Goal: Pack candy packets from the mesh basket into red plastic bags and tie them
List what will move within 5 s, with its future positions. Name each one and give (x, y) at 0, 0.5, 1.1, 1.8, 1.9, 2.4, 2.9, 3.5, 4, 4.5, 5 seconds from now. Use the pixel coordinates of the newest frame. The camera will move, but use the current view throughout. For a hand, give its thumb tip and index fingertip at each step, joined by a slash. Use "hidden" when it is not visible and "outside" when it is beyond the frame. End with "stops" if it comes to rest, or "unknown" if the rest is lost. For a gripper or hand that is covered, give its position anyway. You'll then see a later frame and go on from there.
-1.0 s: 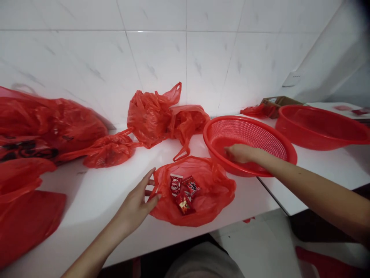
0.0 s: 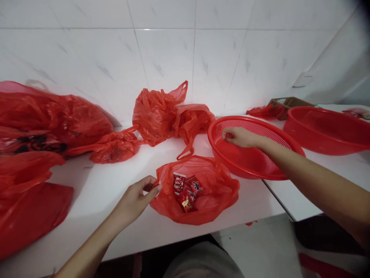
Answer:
red plastic bag: (194, 192) (186, 198) (152, 194) (157, 203) (159, 212) (144, 205) (158, 189) (160, 198) (162, 179) (166, 179) (168, 174)
left hand: (161, 186)/(155, 193) (146, 190)/(151, 177) (76, 152)/(82, 145) (164, 178)/(165, 149) (171, 176)/(171, 166) (146, 146)/(152, 163) (145, 181)/(161, 180) (150, 171)/(161, 159) (130, 182)/(137, 186) (157, 160)/(157, 170) (160, 158)/(160, 164)
right hand: (227, 137)/(224, 141) (228, 191)/(220, 189) (225, 132)/(231, 135) (136, 154)/(145, 154) (106, 162)/(119, 158) (149, 159)/(151, 152) (159, 158)/(150, 159) (172, 155)/(169, 156) (188, 148)/(188, 145) (174, 171)/(172, 166) (179, 164)/(179, 162)

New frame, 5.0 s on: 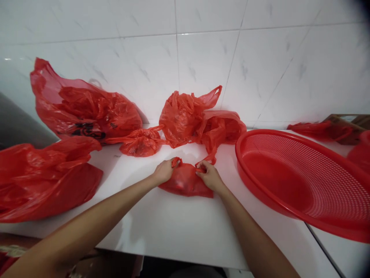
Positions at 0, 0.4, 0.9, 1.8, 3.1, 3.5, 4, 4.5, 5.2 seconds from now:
red plastic bag: (185, 180) (186, 179) (189, 179) (181, 181) (185, 180) (190, 182) (152, 174) (125, 156) (136, 157)
red plastic bag: hidden hidden hidden hidden (220, 142) (221, 139) (221, 145) (221, 144) (209, 173)
left hand: (179, 162)/(178, 168) (177, 162)/(177, 166) (171, 167)/(176, 164) (173, 167)/(174, 167) (159, 164)/(159, 176) (190, 171)/(189, 161) (154, 163)/(152, 163) (164, 158)/(166, 157) (207, 165)/(207, 155)
right hand: (198, 172)/(198, 170) (201, 171)/(202, 171) (207, 173)/(207, 173) (184, 181)/(186, 169) (212, 161)/(212, 167) (214, 159)/(216, 160) (226, 154)/(225, 159) (217, 160)/(219, 154) (226, 169)/(217, 162)

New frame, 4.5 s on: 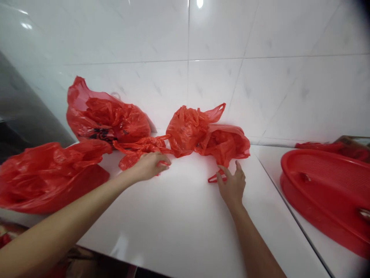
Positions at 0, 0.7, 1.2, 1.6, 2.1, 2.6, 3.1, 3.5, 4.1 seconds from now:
red plastic bag: (133, 160) (142, 162) stops
red plastic bag: (224, 157) (210, 184) (218, 179) (228, 191) (226, 205) (240, 250) (219, 212) (210, 208) (218, 208)
red mesh basket: (330, 197) (330, 197) (330, 197) (330, 197) outside (346, 225) (352, 222) stops
dark red candy packet: (306, 178) (306, 178) (306, 178) (306, 178) (306, 178) (306, 178) (287, 170) (224, 202) (217, 204)
red and white candy packet: hidden hidden hidden hidden (288, 215) (288, 215) (288, 215) (288, 215) (275, 199)
left hand: (168, 165)/(170, 165) (209, 175)/(209, 165) (195, 168)/(194, 165) (205, 179)/(211, 167) (205, 191)/(208, 173) (200, 210)/(203, 192) (193, 197)/(189, 179) (195, 199)/(190, 179) (194, 199)/(189, 178)
right hand: (220, 172)/(222, 166) (226, 181)/(218, 173) (257, 189)/(244, 181) (255, 217)/(254, 180) (313, 211)/(311, 201) (277, 182)/(285, 175) (280, 176)/(276, 174) (225, 207)/(217, 192) (267, 205)/(260, 199)

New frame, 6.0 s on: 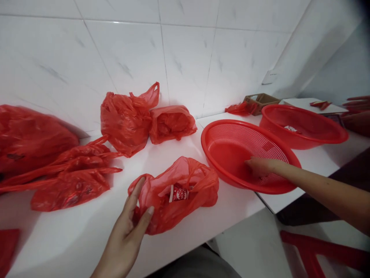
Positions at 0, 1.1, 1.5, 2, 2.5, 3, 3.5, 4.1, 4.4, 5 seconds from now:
red plastic bag: (175, 195) (174, 199) (164, 199) (136, 209) (132, 227) outside (102, 272) (80, 261) (134, 217) (141, 211)
red mesh basket: (250, 156) (241, 157) (249, 139) stops
brown candy packet: (254, 170) (160, 209) (160, 209) hidden hidden hidden hidden hidden hidden hidden
left hand: (151, 202)/(143, 178) (155, 203)/(146, 177) (131, 209)/(121, 183) unknown
right hand: (253, 169)/(253, 169) (236, 192)/(216, 176) (195, 190)/(191, 174) (215, 136)/(209, 140) (186, 113)/(190, 122) (119, 114)/(132, 126) (110, 182)/(97, 178) (93, 255)/(86, 248) (134, 173)/(123, 164) (176, 169)/(176, 174)

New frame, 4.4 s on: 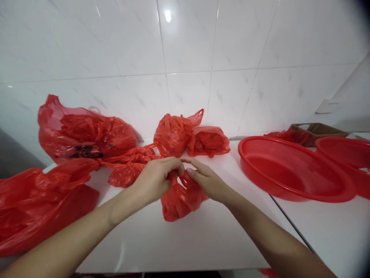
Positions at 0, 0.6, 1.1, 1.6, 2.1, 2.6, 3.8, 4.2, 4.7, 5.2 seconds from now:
red plastic bag: (182, 198) (178, 204) (183, 201) (186, 184) (188, 180) (189, 180) hidden outside outside outside
left hand: (170, 176)/(183, 178) (157, 191)/(154, 203) (176, 178)/(175, 185) (174, 171)/(172, 174) (170, 172)/(170, 173) (175, 171)/(177, 166) unknown
right hand: (187, 167)/(179, 160) (210, 178)/(209, 183) (193, 176)/(193, 179) (201, 169)/(202, 170) (212, 166)/(211, 168) (214, 164)/(212, 166) (162, 201)/(163, 196) (97, 277)/(90, 259) outside outside

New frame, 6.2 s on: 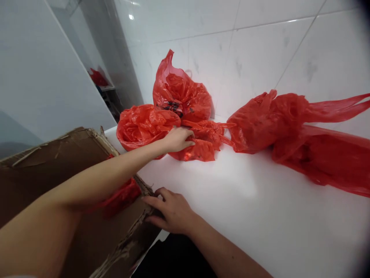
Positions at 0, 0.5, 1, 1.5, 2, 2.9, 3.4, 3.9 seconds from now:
red plastic bag: (195, 150) (84, 201) (123, 205) (119, 205) hidden hidden hidden hidden
knotted red plastic bag: (208, 131) (208, 131) (208, 131) (208, 131) (211, 137) (97, 206) (125, 202) (127, 197)
left hand: (193, 143)/(191, 140) (89, 176)/(94, 177) (128, 188)/(127, 187) (151, 143)/(154, 141) (210, 132)/(211, 130) (120, 194)/(123, 196) (134, 179)/(131, 179) (188, 106)/(191, 100)
right hand: (146, 223)/(142, 198) (149, 218)/(143, 199) (149, 218)/(143, 199) (147, 220)/(142, 199) (148, 221)/(143, 200) (153, 214)/(145, 198) (152, 215)/(145, 198) (149, 217)/(143, 198)

